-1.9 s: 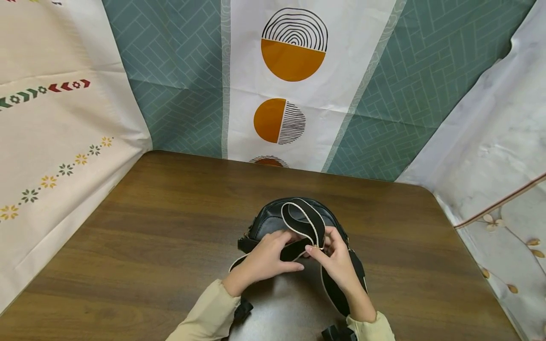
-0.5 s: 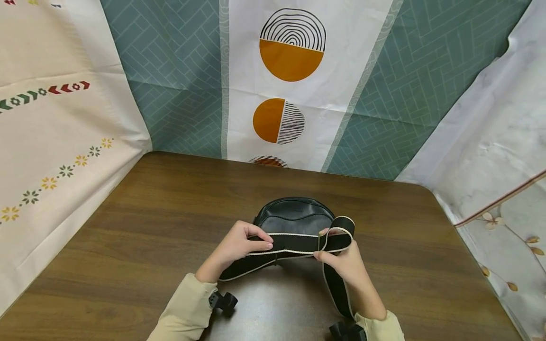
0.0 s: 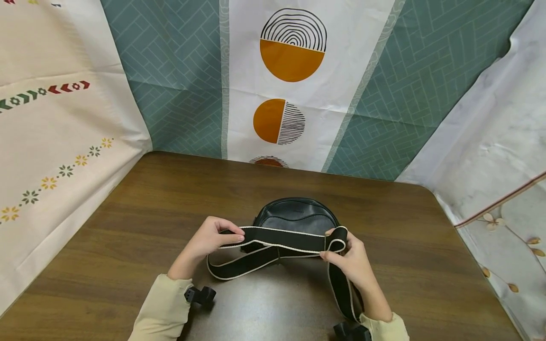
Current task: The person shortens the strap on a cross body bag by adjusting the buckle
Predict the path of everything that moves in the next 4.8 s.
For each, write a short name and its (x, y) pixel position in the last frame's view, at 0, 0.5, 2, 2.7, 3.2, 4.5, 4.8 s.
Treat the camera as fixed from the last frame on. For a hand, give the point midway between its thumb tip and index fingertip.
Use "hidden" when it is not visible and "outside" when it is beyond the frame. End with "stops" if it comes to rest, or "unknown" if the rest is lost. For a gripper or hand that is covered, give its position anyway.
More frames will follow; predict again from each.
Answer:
left hand: (240, 238) (223, 237) (221, 230) (251, 235) (276, 240) (307, 254) (306, 254)
right hand: (322, 246) (326, 246) (318, 246) (314, 248) (313, 250) (312, 255) (314, 256)

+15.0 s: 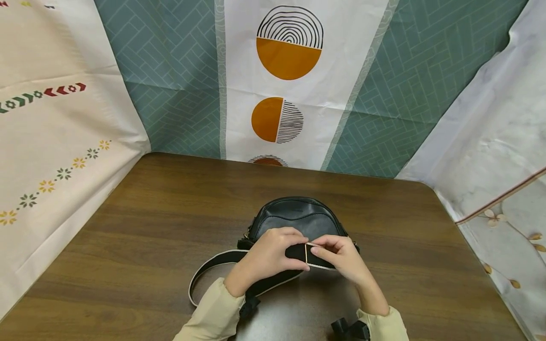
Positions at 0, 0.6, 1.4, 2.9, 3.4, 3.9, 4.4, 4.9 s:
black crossbody bag with strap: (299, 224) (298, 224) (293, 224) (288, 225) stops

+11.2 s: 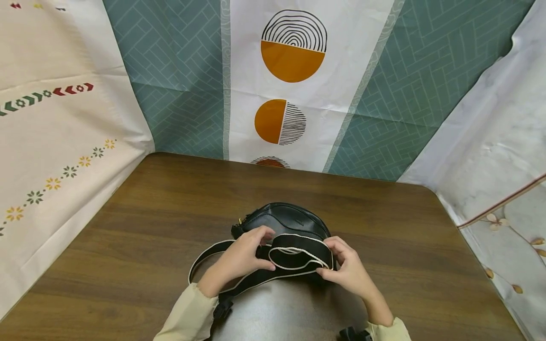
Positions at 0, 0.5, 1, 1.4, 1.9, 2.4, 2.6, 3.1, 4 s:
left hand: (273, 253) (260, 269) (258, 271) (256, 263) (259, 263) (254, 258) (251, 257) (240, 254) (202, 243)
right hand: (316, 263) (319, 261) (321, 260) (323, 260) (324, 259) (327, 264) (327, 265) (328, 265) (339, 265)

